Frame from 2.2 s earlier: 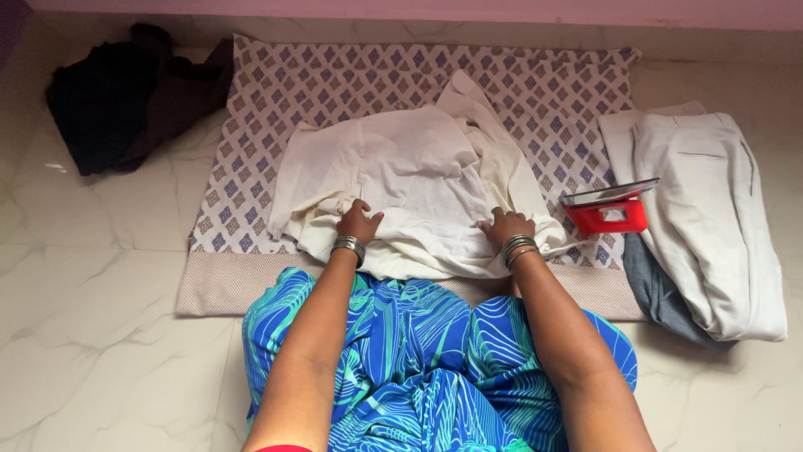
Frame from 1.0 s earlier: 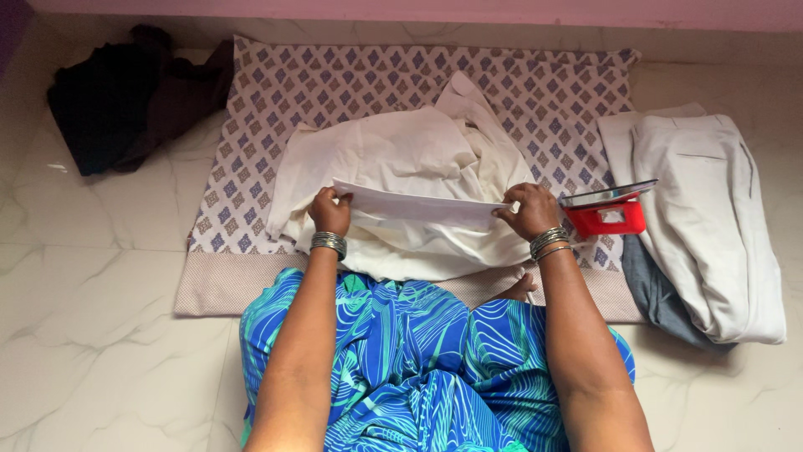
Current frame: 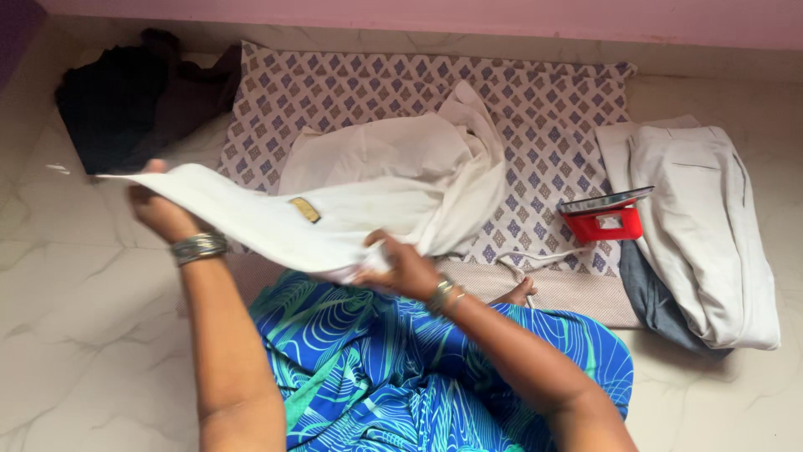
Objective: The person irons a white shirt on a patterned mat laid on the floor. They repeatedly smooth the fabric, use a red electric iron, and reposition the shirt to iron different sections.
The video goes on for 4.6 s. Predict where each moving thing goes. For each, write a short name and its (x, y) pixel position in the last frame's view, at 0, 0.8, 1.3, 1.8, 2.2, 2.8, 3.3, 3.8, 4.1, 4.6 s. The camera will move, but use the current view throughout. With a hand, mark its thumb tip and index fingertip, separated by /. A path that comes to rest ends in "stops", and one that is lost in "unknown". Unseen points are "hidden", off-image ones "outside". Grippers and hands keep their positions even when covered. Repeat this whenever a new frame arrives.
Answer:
white shirt: (370, 195) (340, 191) (359, 203) (365, 205) (368, 204) stops
red electric iron: (604, 217) (604, 217) (604, 217) (604, 217) (604, 217) (594, 214) (550, 176) (581, 150) (565, 160) (483, 220)
left hand: (145, 173)/(149, 169) (326, 42)/(332, 38) (479, 124)/(485, 109) (440, 226)/(449, 199) (449, 251)/(451, 218) (467, 291)/(475, 263) (468, 274)/(476, 247) (530, 273)/(531, 263) (570, 292)/(567, 287) (487, 302)/(477, 304)
right hand: (362, 279)/(371, 252) (382, 281)/(380, 277) (455, 272)/(473, 269) (482, 273)/(486, 265) (627, 229)/(644, 213) (592, 226)/(610, 220) (557, 197)/(569, 184) (577, 173)/(590, 168) (564, 182)/(577, 176) (486, 208)/(488, 211)

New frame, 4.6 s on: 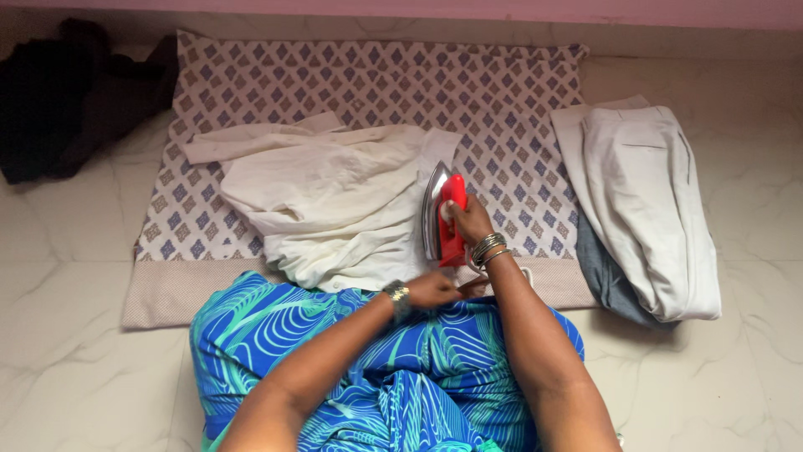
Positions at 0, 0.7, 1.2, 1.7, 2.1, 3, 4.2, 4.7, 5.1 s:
red electric iron: (447, 216) (428, 232) (423, 213) (423, 202) (425, 219) (430, 199) (431, 175) (432, 200) (428, 225)
left hand: (456, 298)/(446, 300) (401, 299)/(412, 266) (401, 303)/(413, 277) stops
right hand: (450, 202)/(453, 205) (431, 213)/(448, 211) (427, 194)/(446, 192) (427, 185)/(447, 182) (429, 202)/(449, 198) (434, 182)/(455, 178) (437, 160)/(457, 153) (439, 182)/(459, 175) (435, 208)/(454, 203)

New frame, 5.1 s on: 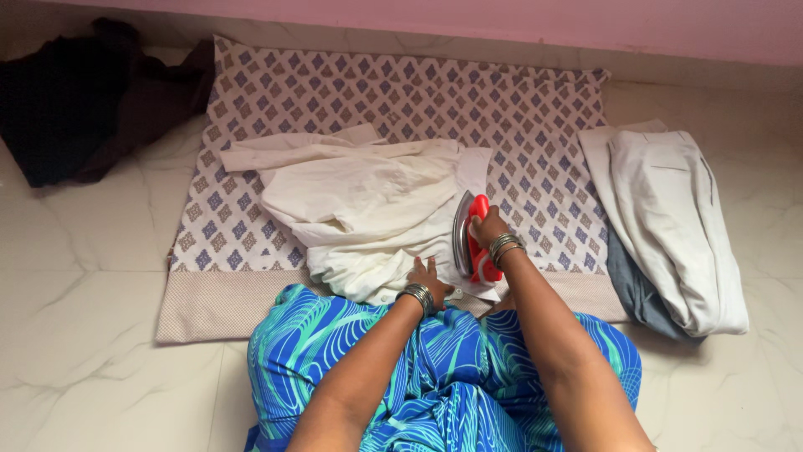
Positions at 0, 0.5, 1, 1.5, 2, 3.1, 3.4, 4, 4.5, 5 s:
red electric iron: (476, 236) (471, 229) (470, 203) (466, 183) (473, 198) (477, 220) (479, 200) (478, 186) (480, 220) (477, 248)
left hand: (444, 312)/(455, 287) (442, 299)/(455, 288) (443, 296)/(456, 288) (442, 295)/(454, 287) (442, 297)/(456, 287) (449, 295)/(453, 288) (447, 293)/(452, 288) (451, 285)/(446, 253) (444, 289)/(443, 249) (445, 290)/(444, 250)
right hand: (475, 218)/(491, 213) (472, 210)/(489, 208) (471, 184)/(486, 181) (467, 165)/(483, 160) (475, 179)/(493, 170) (478, 201)/(495, 198) (480, 181)/(498, 178) (480, 167)/(497, 162) (480, 201)/(499, 194) (477, 229)/(495, 224)

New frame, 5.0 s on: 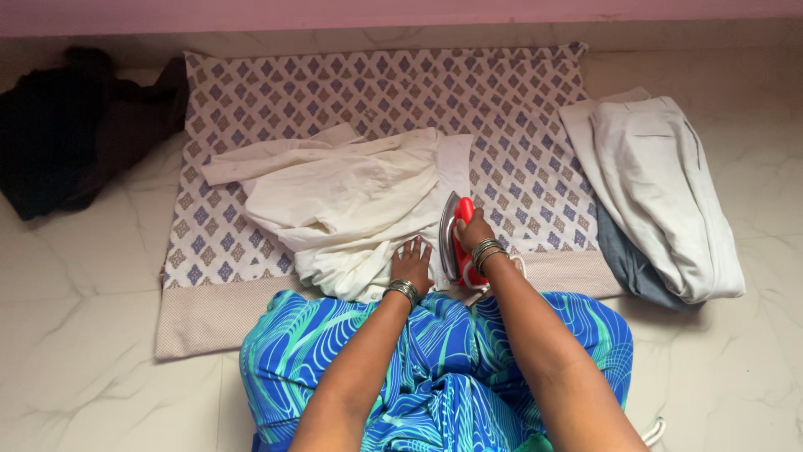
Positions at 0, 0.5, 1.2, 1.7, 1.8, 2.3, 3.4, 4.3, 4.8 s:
red electric iron: (462, 240) (458, 207) (456, 183) (454, 178) (454, 182) (460, 215) (570, 174) (580, 199) (581, 198)
left hand: (432, 284)/(429, 244) (433, 283)/(433, 244) (428, 273)/(434, 244) (427, 274)/(433, 244) (428, 274)/(433, 244) (430, 279)/(431, 242) (433, 282)/(432, 243) (433, 280)/(433, 242) (427, 264)/(433, 258)
right hand: (459, 221)/(478, 214) (457, 188)/(474, 184) (456, 161)/(474, 155) (454, 157)/(472, 152) (454, 163)/(473, 156) (460, 195)/(478, 189) (569, 193)/(584, 181) (574, 214)/(581, 211) (493, 240)/(503, 237)

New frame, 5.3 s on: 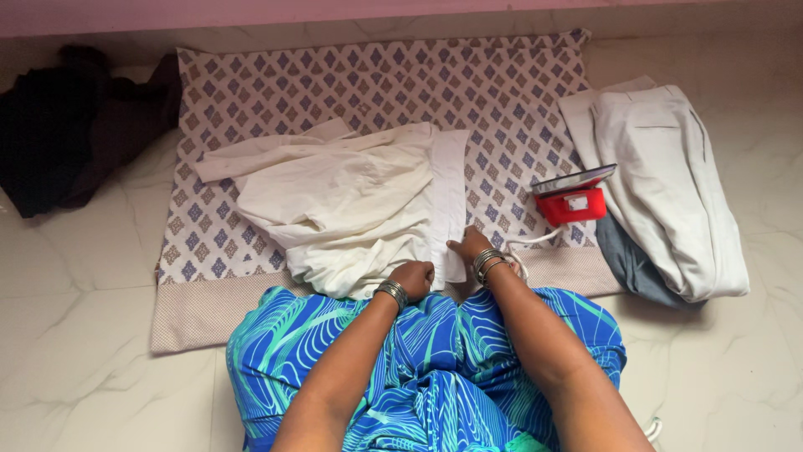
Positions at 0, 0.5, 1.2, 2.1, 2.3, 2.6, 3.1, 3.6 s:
white shirt: (346, 203) (352, 207) (385, 227) (366, 217) (395, 226) (398, 225) (403, 220) (367, 222)
left hand: (425, 278)/(428, 279) (423, 225)/(445, 210) (368, 206)/(372, 194) (426, 241)/(420, 226) (400, 211)/(397, 203) (379, 171)/(374, 169) (311, 203)/(319, 202) (224, 178)/(232, 176)
right hand: (449, 245)/(468, 235) (448, 230)/(436, 217) (490, 227)/(481, 229) (519, 196)/(516, 189) (528, 191)/(517, 178) (497, 254)/(483, 208) (525, 195)/(524, 185) (467, 290)/(459, 277)

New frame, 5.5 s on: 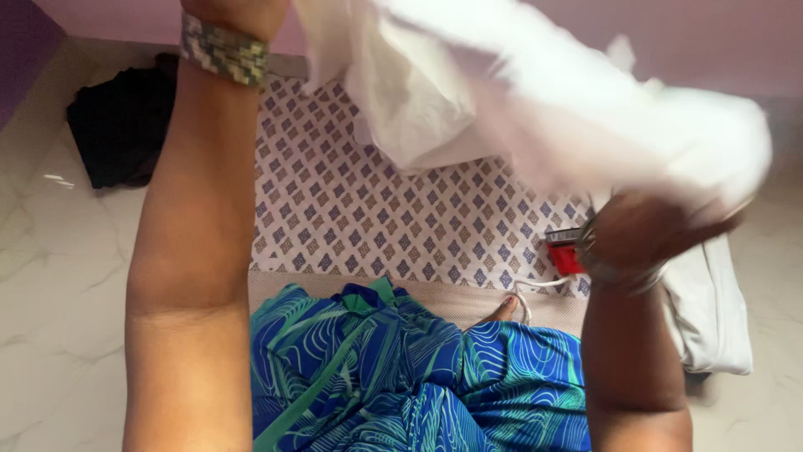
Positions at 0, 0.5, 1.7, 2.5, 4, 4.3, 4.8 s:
white shirt: (502, 82) (389, 199) (399, 206) (401, 125) (444, 182) (454, 191) (457, 235)
left hand: (233, 21)/(242, 16) (222, 175)/(187, 167) (308, 247)/(306, 248) (219, 75)/(232, 75) (351, 241)/(351, 213) (365, 226)/(379, 214) (344, 310)/(354, 294)
right hand: (647, 10)/outside (360, 310)/(347, 273) (520, 224)/(523, 222) (584, 63)/(586, 60) (425, 256)/(417, 259) (482, 253)/(469, 250) (559, 338)/(562, 317)

